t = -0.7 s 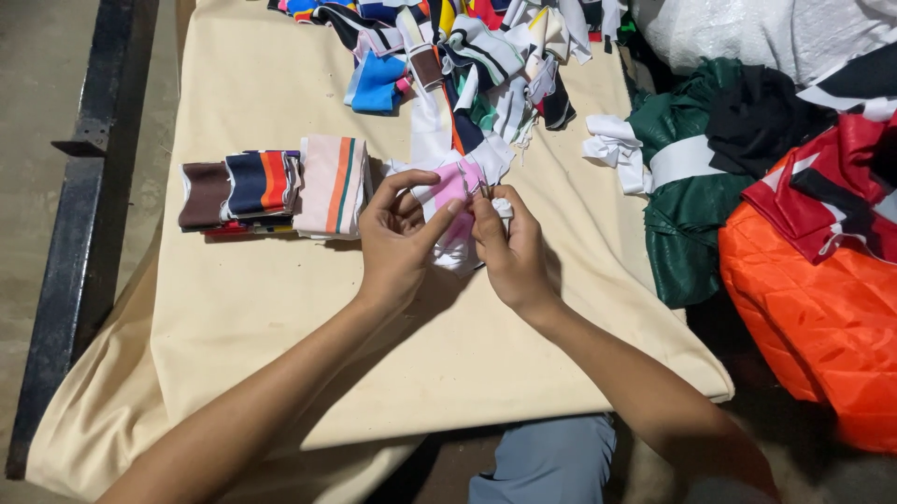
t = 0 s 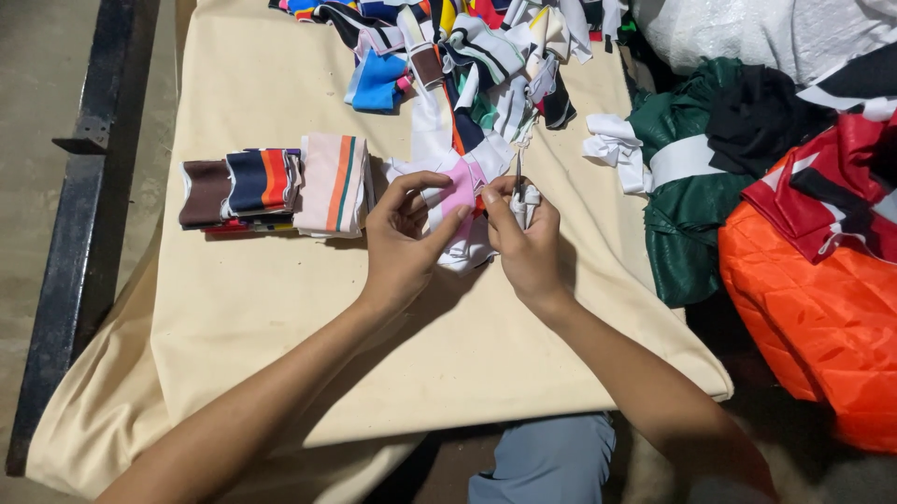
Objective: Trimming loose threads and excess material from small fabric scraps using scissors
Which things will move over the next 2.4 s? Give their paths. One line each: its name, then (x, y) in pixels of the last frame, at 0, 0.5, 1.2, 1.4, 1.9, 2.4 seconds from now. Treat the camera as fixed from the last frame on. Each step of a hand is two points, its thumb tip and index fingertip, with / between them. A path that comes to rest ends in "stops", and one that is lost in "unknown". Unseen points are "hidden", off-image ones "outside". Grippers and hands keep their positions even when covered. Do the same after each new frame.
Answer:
small thread scissors: (520, 190) (496, 203) (492, 198) (470, 193) stops
left hand: (468, 209)/(444, 176) (446, 199)/(433, 167) (450, 198)/(425, 157) (452, 207)/(415, 153) (452, 206)/(415, 153) (458, 216)/(419, 159)
right hand: (488, 191)/(486, 193) (464, 205)/(465, 209) (470, 203)/(472, 213) (476, 204)/(475, 234) (474, 206)/(466, 242) (474, 207)/(467, 239)

